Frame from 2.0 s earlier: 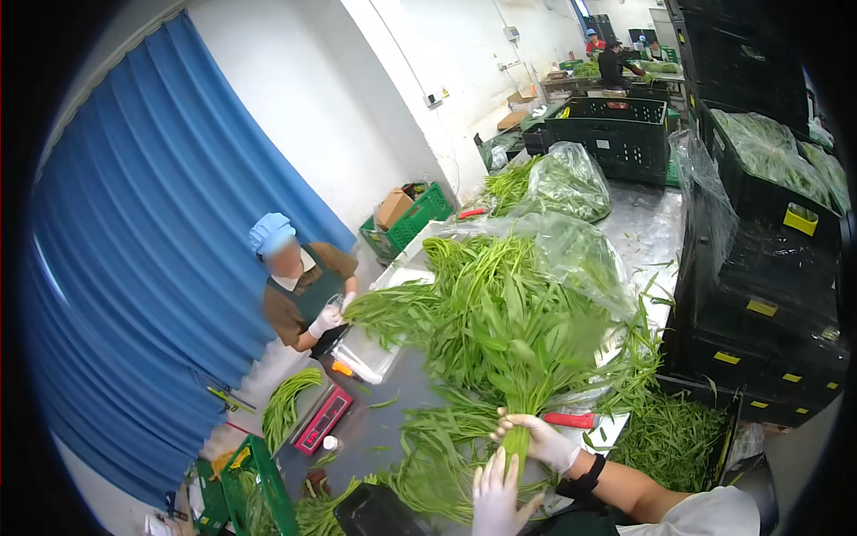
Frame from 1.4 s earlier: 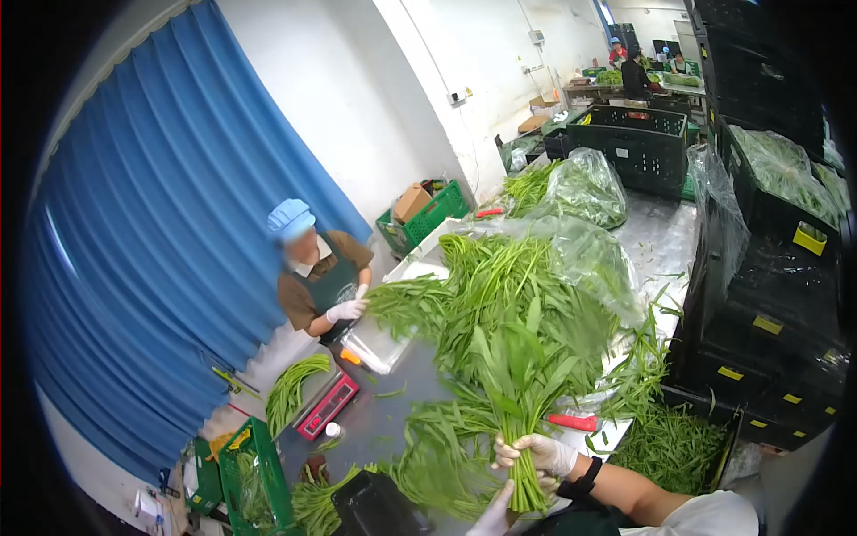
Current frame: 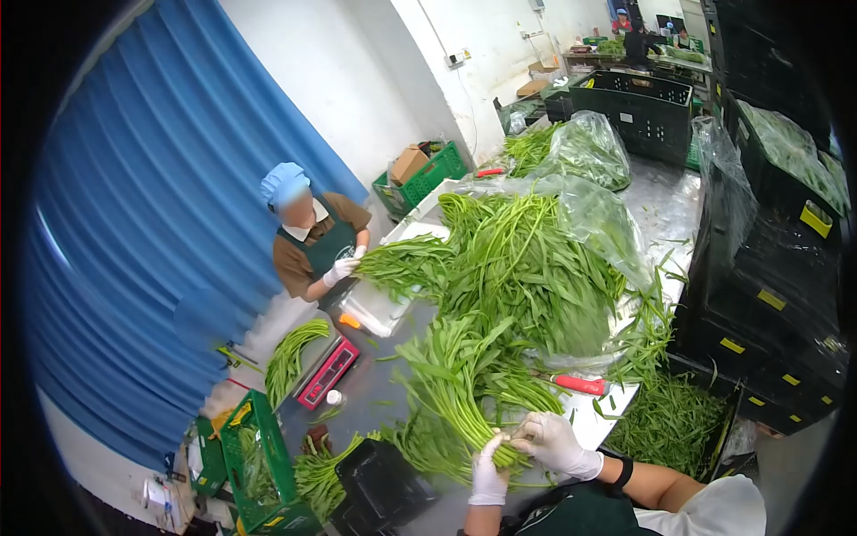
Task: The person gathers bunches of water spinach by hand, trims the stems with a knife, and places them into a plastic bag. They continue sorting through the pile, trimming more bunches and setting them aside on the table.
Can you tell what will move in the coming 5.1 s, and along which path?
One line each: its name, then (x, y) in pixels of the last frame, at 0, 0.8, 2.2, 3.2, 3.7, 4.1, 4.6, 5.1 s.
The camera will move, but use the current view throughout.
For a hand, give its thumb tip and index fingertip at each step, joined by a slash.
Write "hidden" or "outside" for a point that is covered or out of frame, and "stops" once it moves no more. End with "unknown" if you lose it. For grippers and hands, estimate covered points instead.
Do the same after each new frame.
leafy water spinach bunch: (455, 391) (526, 423) (496, 425) (524, 445) (536, 419) (486, 394) (255, 360) (312, 472)
left hand: (497, 439)/(497, 431) (485, 489)/(478, 469) (460, 486)/(453, 462) (468, 471)/(471, 454) (484, 450)/(487, 432) (487, 464)/(455, 437) outside outside
right hand: (514, 447)/(519, 440) (593, 342)/(555, 340) (640, 329)/(622, 333) (526, 452)/(524, 441) (623, 417)/(621, 415) (485, 425)/(483, 420) (295, 424)/(286, 408) (331, 464)/(325, 453)

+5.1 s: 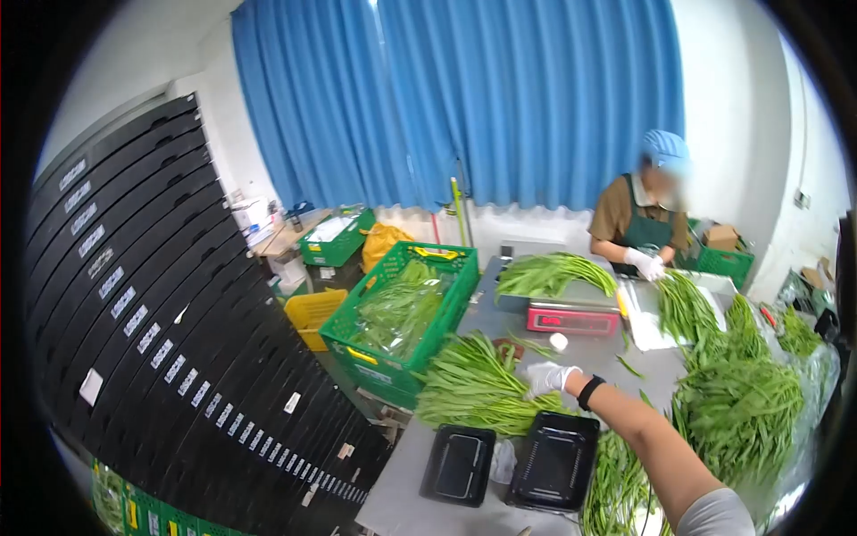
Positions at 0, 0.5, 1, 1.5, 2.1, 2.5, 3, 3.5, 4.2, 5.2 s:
long-stemmed water spinach bunch: (621, 469) (621, 469) (621, 469) (653, 450) (632, 462) (625, 467) (623, 467) (626, 470) (674, 452) (665, 480)
left hand: outside/(528, 532) outside/(585, 535) outside (672, 530)/(668, 524) (654, 513)/(654, 518) (643, 522)/(641, 522) (644, 523)/(643, 523) (645, 519)/(645, 518) (712, 512)/(710, 508) (694, 527)/(698, 518)
right hand: (527, 400)/(526, 383) (681, 468)/(679, 462) (674, 527)/(708, 508) (686, 517)/(696, 508) (700, 511)/(702, 511) (685, 506)/(690, 507) (697, 477)/(700, 474) (677, 509)/(681, 497) (721, 523)/(740, 501) outside

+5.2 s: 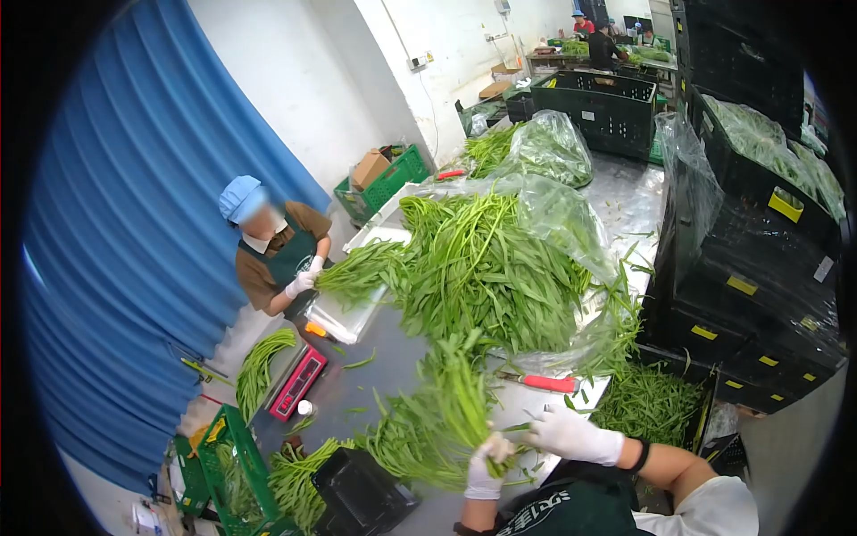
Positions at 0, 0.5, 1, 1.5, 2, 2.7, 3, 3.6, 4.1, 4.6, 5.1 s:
long-stemmed water spinach bunch: (462, 399) (441, 387) (416, 398) (379, 478) (373, 436) (397, 404) (395, 409) (444, 349) (453, 375) (431, 395) (412, 374)
left hand: (489, 436)/(490, 421) (515, 441)/(504, 434) (495, 446)/(489, 445) (440, 475)/(444, 467) (464, 450)/(452, 445) (458, 437)/(451, 424) (453, 441)/(448, 426) (490, 441)/(485, 425) (513, 438)/(510, 433) (488, 426)/(491, 428) (506, 440)/(501, 432)
right hand: (540, 442)/(533, 437) (488, 437)/(489, 411) (473, 429)/(472, 429) (459, 475)/(440, 460) (447, 457)/(435, 427) (469, 416)/(464, 403) (517, 447)/(512, 446) (473, 421)/(464, 417) (505, 418)/(520, 410) (562, 452)/(544, 450) (517, 406)/(515, 400)

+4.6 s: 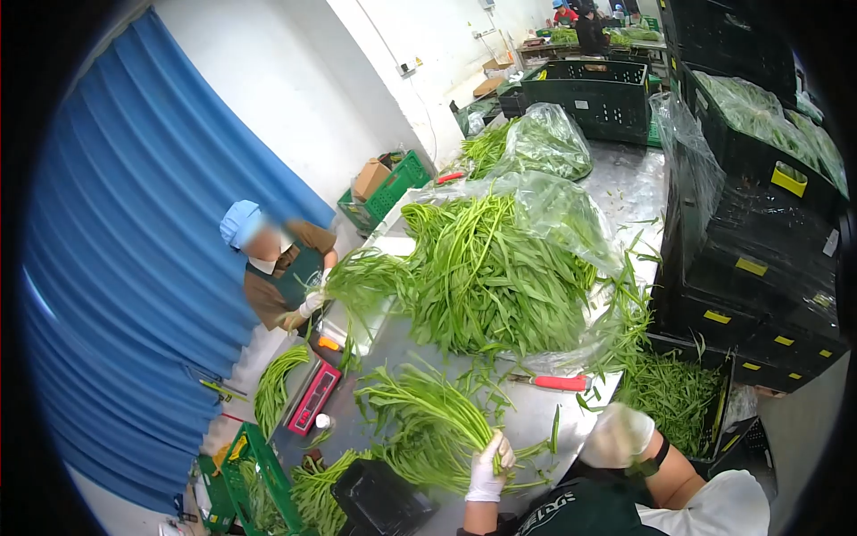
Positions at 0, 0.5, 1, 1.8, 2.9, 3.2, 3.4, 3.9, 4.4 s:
long-stemmed water spinach bunch: (438, 405) (417, 386) (441, 370) (437, 377) (444, 383) (436, 387) (430, 391) (429, 374) (437, 369)
left hand: (496, 432)/(499, 434) (514, 445)/(509, 438) (528, 440)/(524, 440) (521, 445)/(520, 444) (526, 443)/(521, 437) (523, 449)/(518, 439) (522, 448)/(514, 440) (528, 450)/(521, 447) (522, 445)/(514, 441)
right hand: (567, 457)/(550, 456) (523, 412)/(521, 406) (495, 426)/(500, 408) (511, 450)/(510, 446) (527, 435)/(515, 411) (504, 449)/(507, 434) (517, 447)/(518, 445) (499, 431)/(476, 414) (548, 373)/(555, 350)

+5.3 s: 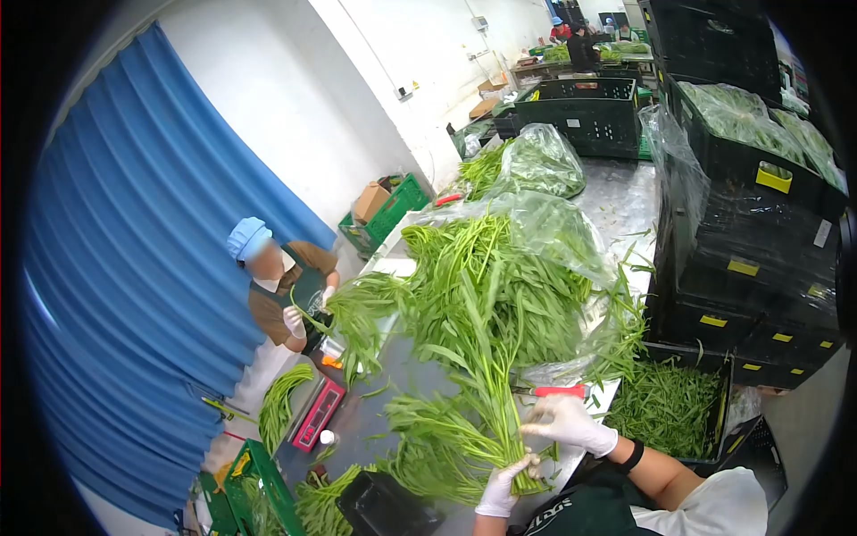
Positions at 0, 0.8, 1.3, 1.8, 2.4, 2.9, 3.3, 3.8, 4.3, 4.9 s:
long-stemmed water spinach bunch: (479, 409) (460, 417) (454, 413) (449, 417) (445, 417) (439, 418) (446, 420) stops
left hand: (528, 457)/(529, 451) (509, 450)/(505, 446) (515, 456)/(511, 449) (507, 450)/(505, 447) (508, 448)/(504, 446) (496, 446)/(495, 445) (507, 454)/(500, 448) (516, 452)/(512, 453) (498, 459)/(496, 461) (506, 457)/(505, 457)
right hand: (524, 433)/(530, 422) (566, 466)/(555, 469) (495, 416)/(499, 417) (542, 403)/(532, 418) (492, 418)/(493, 409) (655, 439)/(642, 455) (478, 456)/(477, 442) (458, 441)/(454, 426) (483, 456)/(482, 450) (477, 458)/(474, 447)

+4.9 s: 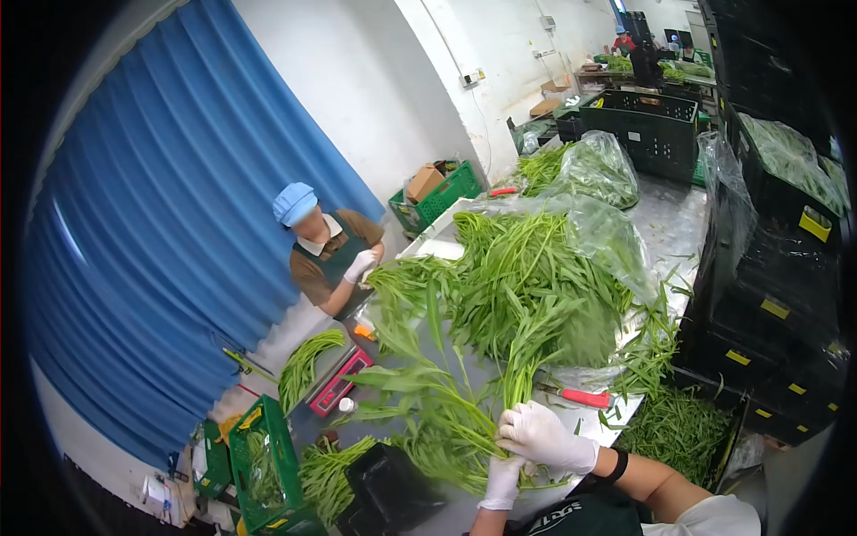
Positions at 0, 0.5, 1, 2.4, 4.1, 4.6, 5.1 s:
long-stemmed water spinach bunch: (475, 409) (465, 411) (410, 413) (448, 415) (473, 412) (478, 411) (490, 411)
left hand: (528, 450)/(528, 449) (533, 452)/(528, 446) (478, 439)/(467, 435) (514, 432)/(507, 429) (531, 445)/(519, 425) (540, 451)/(528, 428) (547, 449)/(538, 426)
right hand: (503, 445)/(501, 434) (507, 444)/(509, 426) (559, 415)/(558, 426) (527, 441)/(531, 427) (563, 397)/(570, 385) (523, 443)/(524, 436) (544, 445)/(543, 442)

